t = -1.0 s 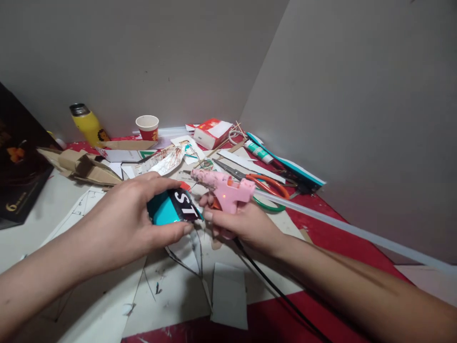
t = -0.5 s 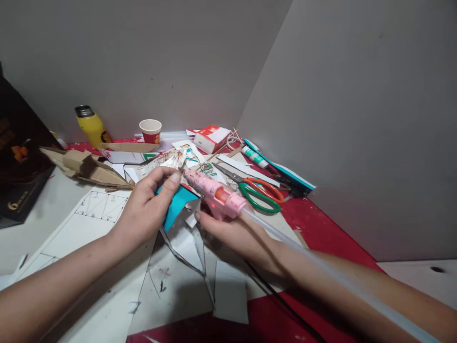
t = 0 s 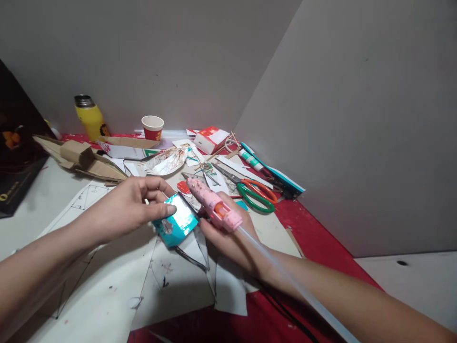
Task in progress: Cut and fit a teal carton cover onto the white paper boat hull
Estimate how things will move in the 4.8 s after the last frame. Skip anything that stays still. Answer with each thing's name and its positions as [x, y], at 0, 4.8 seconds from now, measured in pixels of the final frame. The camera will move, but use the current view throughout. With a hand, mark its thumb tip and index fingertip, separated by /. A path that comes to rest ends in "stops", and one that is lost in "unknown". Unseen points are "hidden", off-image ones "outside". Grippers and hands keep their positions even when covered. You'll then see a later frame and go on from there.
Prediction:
right hand: [203, 219]/[208, 218] [203, 215]/[219, 228]

